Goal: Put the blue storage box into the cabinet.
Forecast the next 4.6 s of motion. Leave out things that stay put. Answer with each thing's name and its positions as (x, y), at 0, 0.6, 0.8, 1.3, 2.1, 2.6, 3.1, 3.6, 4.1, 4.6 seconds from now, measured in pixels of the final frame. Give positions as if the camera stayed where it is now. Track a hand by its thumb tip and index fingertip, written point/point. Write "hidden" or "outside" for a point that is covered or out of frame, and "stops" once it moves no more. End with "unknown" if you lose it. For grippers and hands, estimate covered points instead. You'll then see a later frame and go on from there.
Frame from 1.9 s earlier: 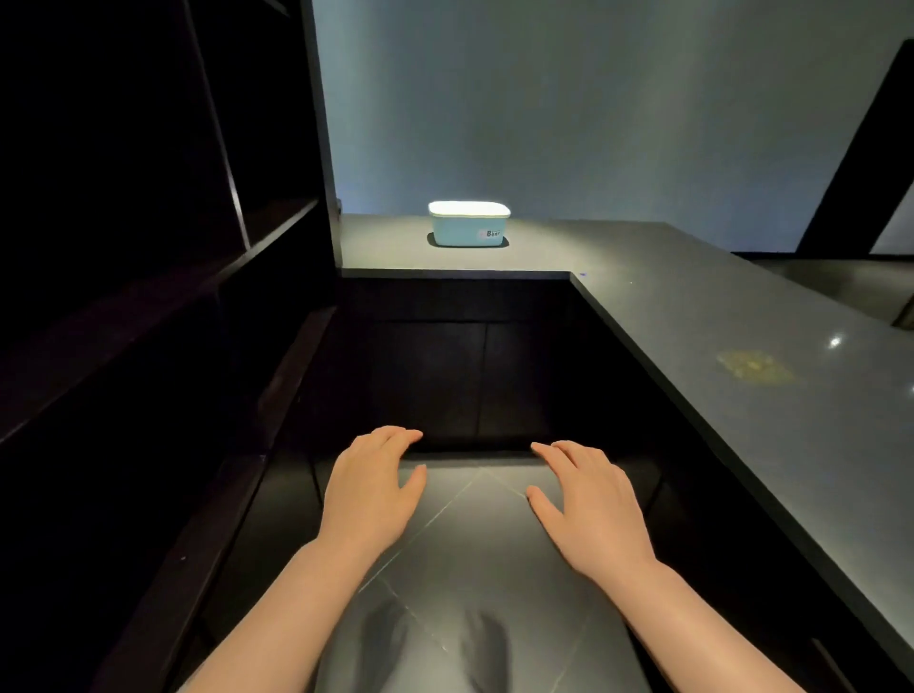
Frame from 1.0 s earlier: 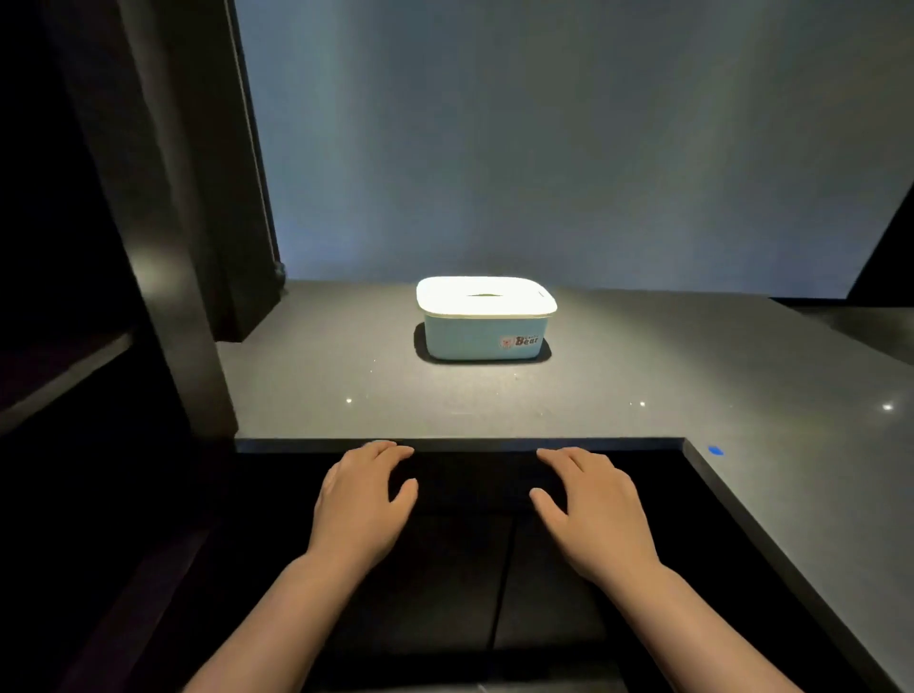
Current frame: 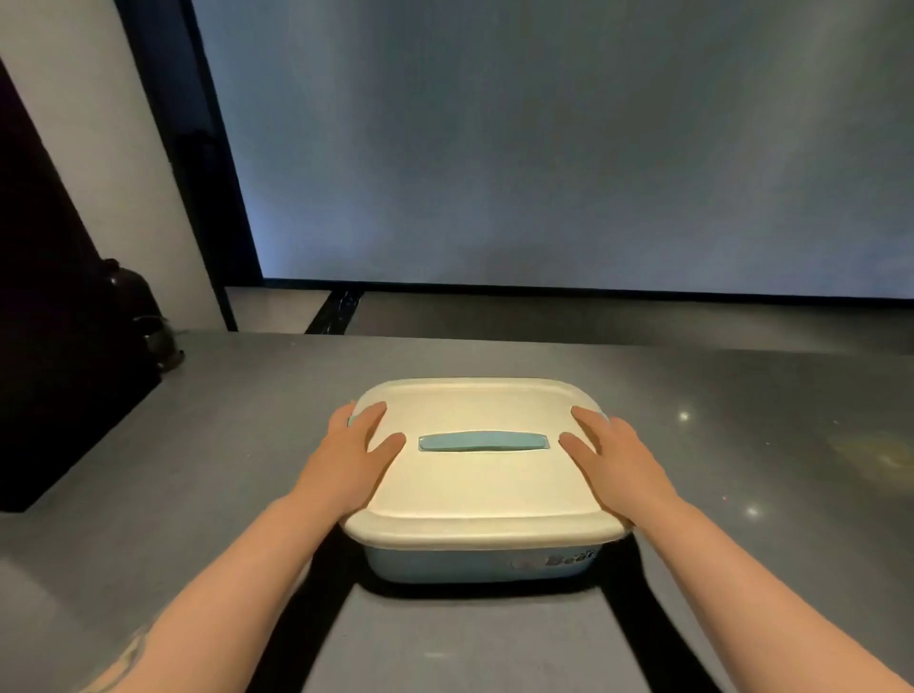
blue storage box with white lid: (484, 474) (469, 508) (418, 556) hidden hidden hidden hidden hidden hidden hidden
left hand: (400, 431)/(382, 399) (371, 469)/(351, 435) (288, 535)/(255, 500) unknown
right hand: (563, 435)/(572, 410) (556, 459)/(558, 435) (517, 470)/(508, 454) outside unknown

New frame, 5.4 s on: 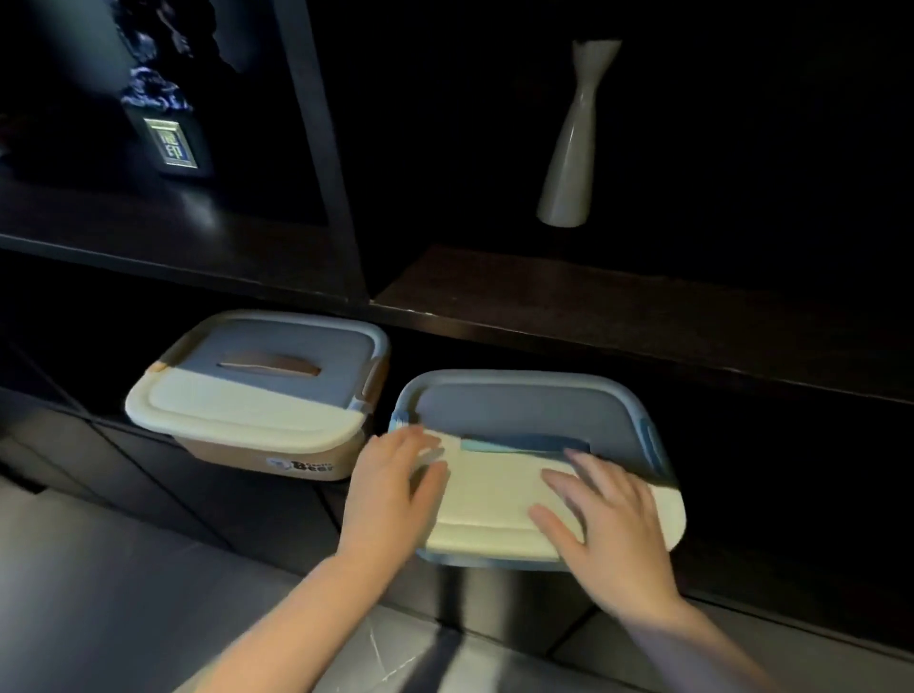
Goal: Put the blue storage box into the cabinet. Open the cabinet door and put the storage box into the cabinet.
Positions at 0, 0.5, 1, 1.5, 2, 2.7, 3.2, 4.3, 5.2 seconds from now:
blue storage box with white lid: (528, 467) (524, 443) (513, 443) stops
dark cabinet door, right-hinged: (464, 600) (464, 600) (464, 600) (464, 600) (472, 602) outside outside outside outside
dark cabinet door, left-hinged: (250, 512) (250, 512) (250, 512) (250, 512) (250, 512) (250, 512) (250, 512) (250, 512) (20, 592)
left hand: (445, 461)/(440, 442) (432, 457)/(443, 440) (335, 539)/(340, 494) (316, 540)/(329, 501) (299, 588)/(305, 560) outside outside (261, 539)/(265, 503) outside
right hand: (537, 504)/(545, 481) (470, 477)/(507, 442) (400, 563)/(395, 520) (313, 551)/(333, 486) (282, 575)/(309, 549) outside outside (314, 513)/(340, 491) outside

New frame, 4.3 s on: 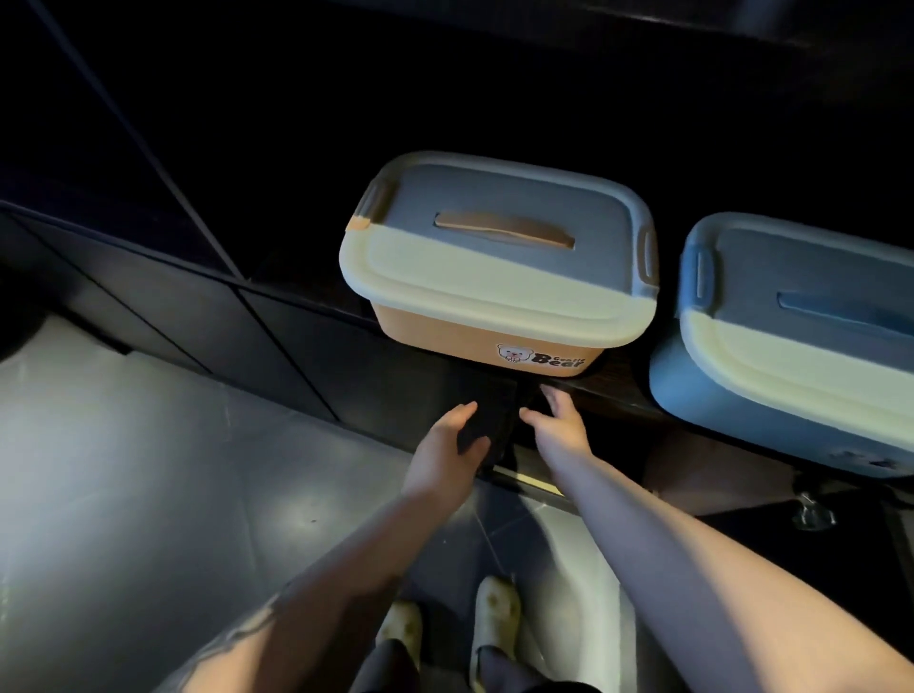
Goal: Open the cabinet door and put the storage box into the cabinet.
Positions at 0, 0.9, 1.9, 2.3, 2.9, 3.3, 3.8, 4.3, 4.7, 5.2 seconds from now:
orange storage box with white lid: (500, 260) (500, 260) (500, 260) (499, 267) (446, 353) (381, 502) (438, 455) (444, 424) (440, 416) (441, 403)
dark cabinet door, left-hinged: (400, 386) (289, 431) (277, 389) stops
left hand: (483, 437)/(470, 397) (133, 629)/(138, 585) (358, 239)/(358, 193) (411, 236)/(385, 220) (330, 341)/(291, 273) (285, 502)/(264, 443) (395, 463)/(378, 426) (407, 415)/(398, 394) (424, 434)/(426, 412) (428, 429)/(428, 410)
right hand: (518, 410)/(536, 387) (135, 682)/(147, 636) (526, 305)/(529, 262) (585, 270)/(609, 286) (530, 380)/(582, 331) (442, 528)/(484, 483) (464, 476)/(497, 449) (465, 436)/(486, 423) (442, 446)/(454, 419) (447, 436)/(457, 415)

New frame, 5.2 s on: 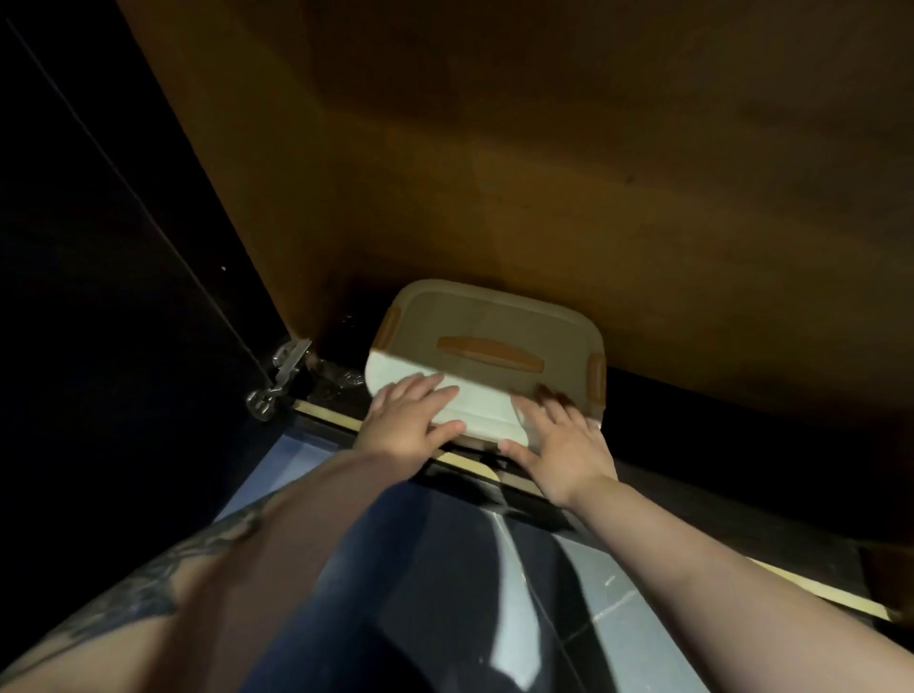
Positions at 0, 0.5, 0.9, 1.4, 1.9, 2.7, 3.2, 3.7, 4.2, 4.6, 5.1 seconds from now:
blue storage box with white lid: hidden hidden hidden hidden hidden hidden hidden (840, 564) (784, 513) (772, 469) (773, 445)
orange storage box with white lid: (486, 367) (501, 357) stops
left hand: (460, 419)/(457, 383) (597, 451)/(604, 366) unknown
right hand: (502, 435)/(517, 392) outside/(899, 413) unknown

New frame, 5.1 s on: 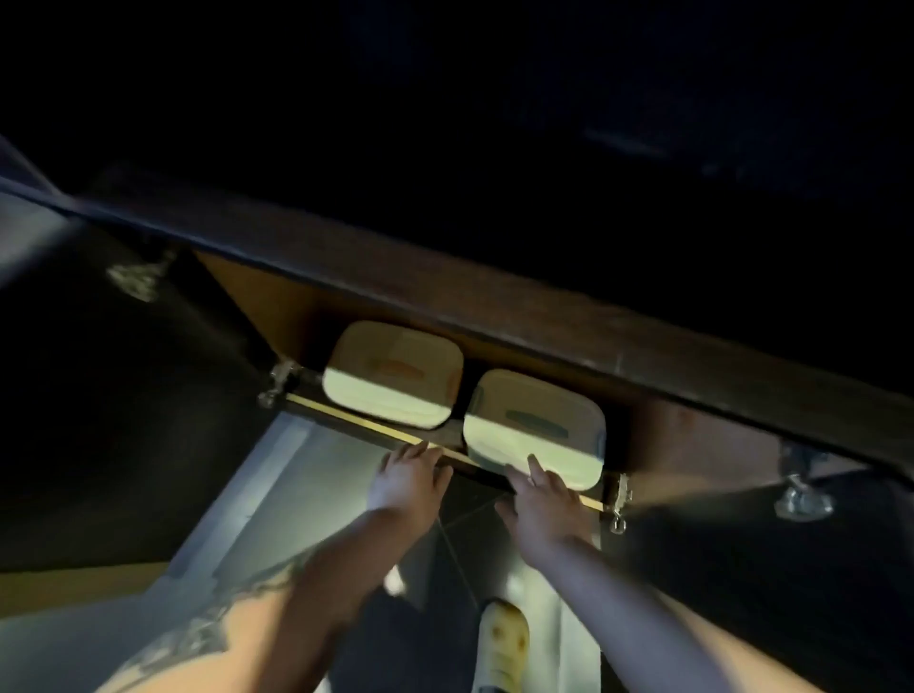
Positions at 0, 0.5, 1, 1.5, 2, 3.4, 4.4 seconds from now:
dark cabinet door, right-hinged: (778, 593) (778, 593) (778, 593) (778, 593) (778, 593) outside (634, 448)
dark cabinet door, left-hinged: (121, 414) (121, 414) (151, 379) (178, 412) (278, 394) (404, 525) (223, 296)
left hand: (448, 460)/(446, 442) outside outside outside (311, 518)/(354, 512) outside (440, 401)/(421, 422)
right hand: (498, 494)/(505, 460) outside/(15, 398) outside outside (327, 461)/(347, 440) outside (442, 443)/(515, 395)

